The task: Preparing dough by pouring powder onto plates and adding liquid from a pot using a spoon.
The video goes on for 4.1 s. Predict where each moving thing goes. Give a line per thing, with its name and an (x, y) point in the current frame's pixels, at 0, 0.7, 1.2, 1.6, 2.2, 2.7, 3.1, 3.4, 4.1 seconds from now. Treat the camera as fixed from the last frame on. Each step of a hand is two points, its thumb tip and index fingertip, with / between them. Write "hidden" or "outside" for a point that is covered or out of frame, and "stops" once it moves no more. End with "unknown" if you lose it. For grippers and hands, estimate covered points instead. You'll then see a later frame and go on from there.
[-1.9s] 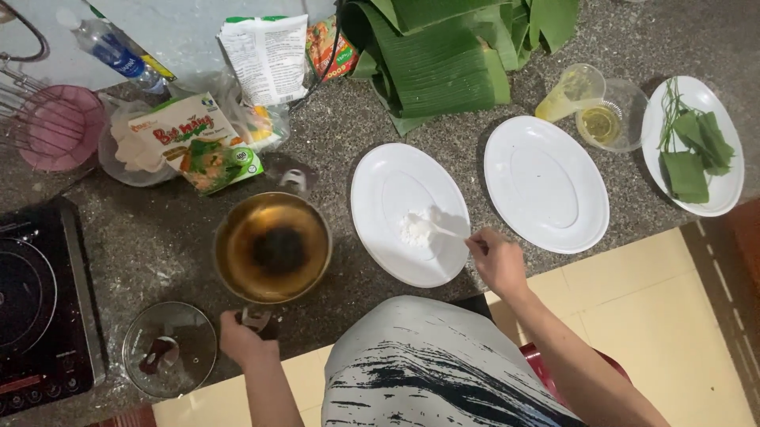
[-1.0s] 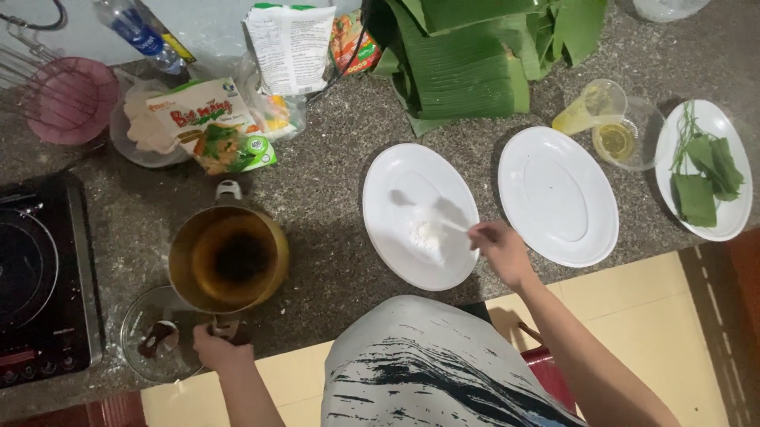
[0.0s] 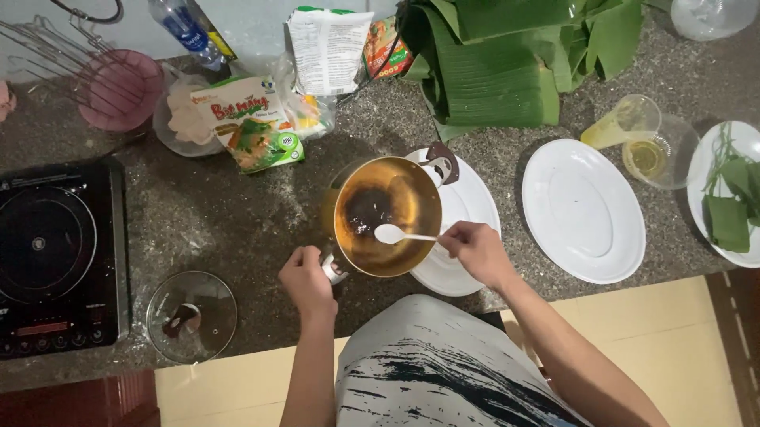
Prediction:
gold metal pot: (385, 217) (305, 218) (263, 235) (256, 247) (257, 247) (257, 247) (257, 247) (257, 247) (265, 249)
glass pot lid: (190, 317) (190, 317) (190, 317) (190, 317) (189, 316) (191, 287) (253, 245) (248, 248) (258, 249)
white plastic spoon: (404, 236) (473, 237) (477, 241) (475, 235) (479, 233) (472, 233) (484, 220) stops
left hand: (318, 254)/(320, 268) (262, 271)/(270, 279) (239, 295)/(247, 293) (232, 306)/(234, 308) (194, 317)/(176, 319) (181, 292)/(165, 295) (257, 244)/(235, 238) (252, 247)/(232, 240) (240, 312)/(255, 314)
right hand: (442, 241)/(442, 245) (507, 250)/(506, 251) (507, 253)/(506, 253) (505, 247)/(503, 250) (510, 248)/(511, 253) (499, 246)/(501, 248) (513, 236)/(517, 239) stops

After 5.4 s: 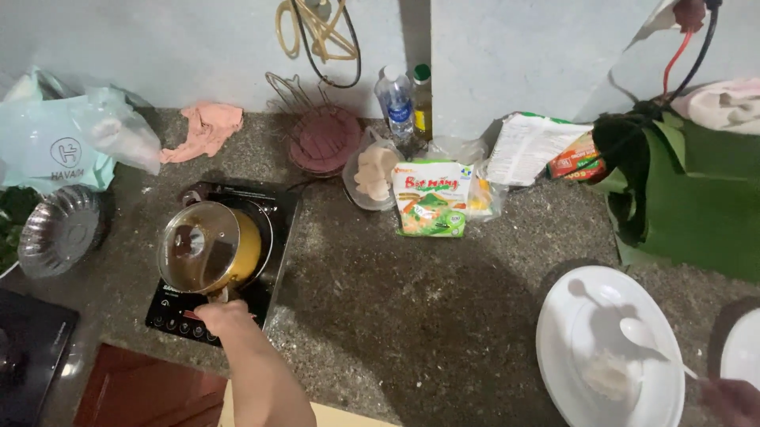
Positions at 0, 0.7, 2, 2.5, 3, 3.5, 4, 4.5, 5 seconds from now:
gold metal pot: (214, 248) hidden hidden hidden (253, 264) stops
white plastic spoon: (659, 350) (681, 390) (637, 405) (636, 389) (646, 396) (649, 393) (653, 397) (645, 394) (647, 383)
left hand: (236, 309)/(223, 309) (511, 361)/(501, 344) (550, 363)/(539, 364) (507, 345)/(506, 352) (527, 352)/(524, 359) (545, 373)/(540, 350) (492, 361)/(485, 361) (534, 360)/(525, 356) (500, 357)/(497, 356)
right hand: (703, 387)/(713, 376) outside/(707, 412) outside (648, 422)/(643, 409) (664, 426)/(657, 417) (673, 421)/(663, 411) (676, 425)/(666, 414) (671, 422)/(661, 407) (669, 411)/(659, 395)

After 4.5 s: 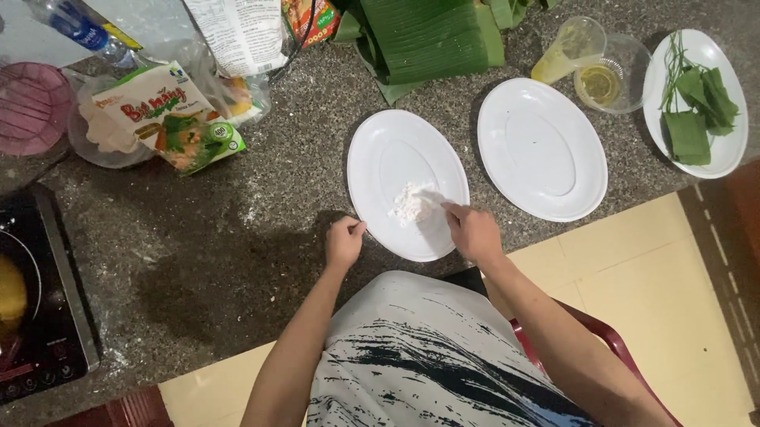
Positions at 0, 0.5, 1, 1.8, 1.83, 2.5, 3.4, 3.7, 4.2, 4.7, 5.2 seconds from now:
white plastic spoon: (432, 203) (430, 194) (435, 185) (405, 205) (406, 207) (407, 212) (396, 187) (397, 207) (406, 204) (428, 193) (414, 214)
left hand: (364, 225)/(359, 226) (328, 238)/(330, 239) (359, 218)/(358, 221) (353, 219)/(352, 213) (353, 219)/(352, 213) (352, 218)/(352, 213) (352, 221)/(351, 211) (349, 220)/(347, 209) (355, 222)/(352, 215) stops
right hand: (451, 213)/(447, 206) (447, 206)/(443, 198) (447, 195)/(442, 189) (432, 208)/(418, 201) (434, 212)/(420, 204) (433, 218)/(419, 212) (414, 191)/(405, 188) (415, 208)/(405, 205) (424, 209)/(414, 201) (441, 199)/(434, 196) (431, 226)/(423, 221)

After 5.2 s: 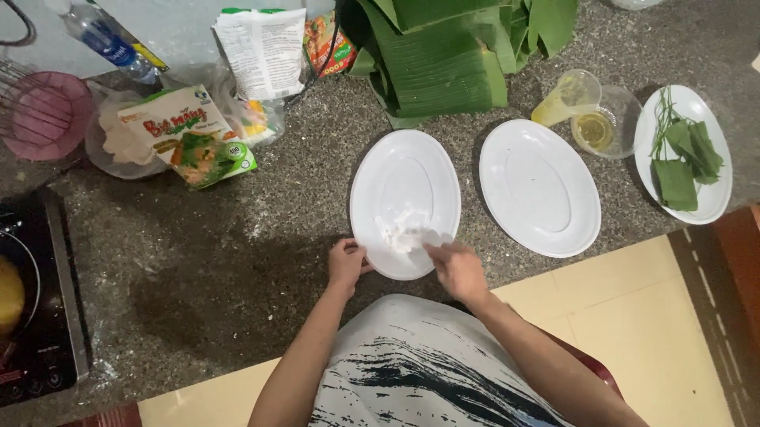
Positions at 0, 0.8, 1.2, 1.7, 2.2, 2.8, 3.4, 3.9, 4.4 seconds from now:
white plastic spoon: (418, 242) (416, 242) (411, 230) (439, 243) (412, 237) (419, 236) (401, 238) (398, 230) (424, 212)
right hand: (435, 255)/(426, 249) (433, 258)/(426, 250) (425, 234)/(419, 230) (453, 252)/(448, 249) (428, 252)/(423, 246) (434, 239)/(431, 238) (417, 255)/(400, 238) (413, 247)/(398, 230) (436, 222)/(428, 214)

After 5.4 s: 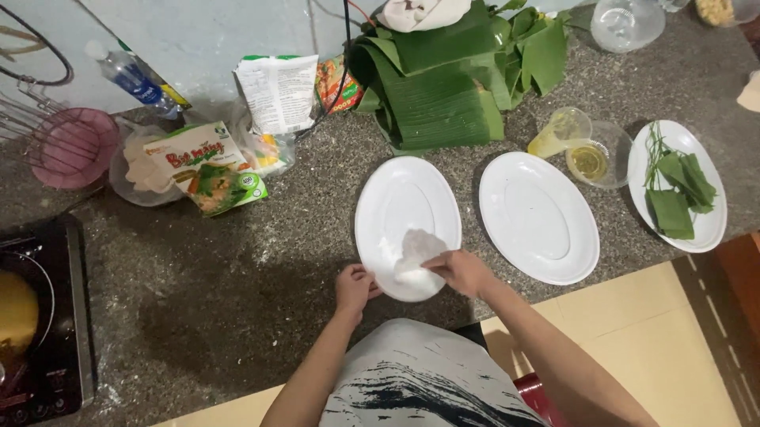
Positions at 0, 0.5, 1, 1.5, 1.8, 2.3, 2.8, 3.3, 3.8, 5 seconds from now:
white plastic spoon: (414, 268) (424, 274) (434, 243) (426, 247) (426, 255) (422, 255) (408, 253) (415, 242) (419, 248) (416, 249)
left hand: (373, 274)/(369, 269) (375, 276)/(372, 270) (379, 278)/(375, 273) (381, 277)/(375, 274) (387, 284)/(383, 283) (394, 293)/(392, 295) (375, 295)/(374, 298) (371, 269)/(370, 273) (373, 272)/(376, 276) (376, 273)/(377, 276)
right hand: (431, 267)/(421, 265) (437, 275)/(430, 271) (445, 257)/(440, 248) (444, 253)/(435, 245) (443, 264)/(435, 256) (435, 267)/(420, 256) (418, 270)/(407, 256) (425, 260)/(415, 244) (430, 268)/(419, 255) (429, 255)/(421, 249)

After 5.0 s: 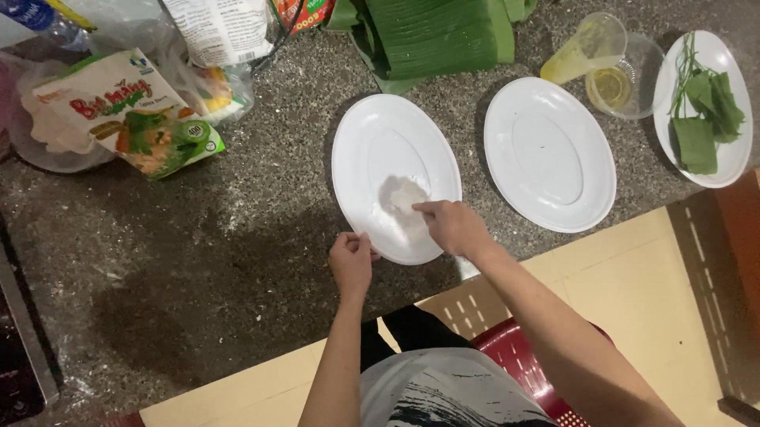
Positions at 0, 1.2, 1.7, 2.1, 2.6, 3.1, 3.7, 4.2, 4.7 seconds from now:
white plastic spoon: (411, 208) (418, 198) (424, 204) (416, 219) (414, 218) (407, 225) (411, 213) (433, 172) (416, 198)
right hand: (426, 214)/(415, 207) (429, 216)/(419, 201) (439, 222)/(424, 206) (429, 233)/(420, 225) (433, 225)/(421, 220) (425, 249)/(414, 232) (428, 236)/(413, 218) (451, 184)/(440, 175) (426, 211)/(416, 204)

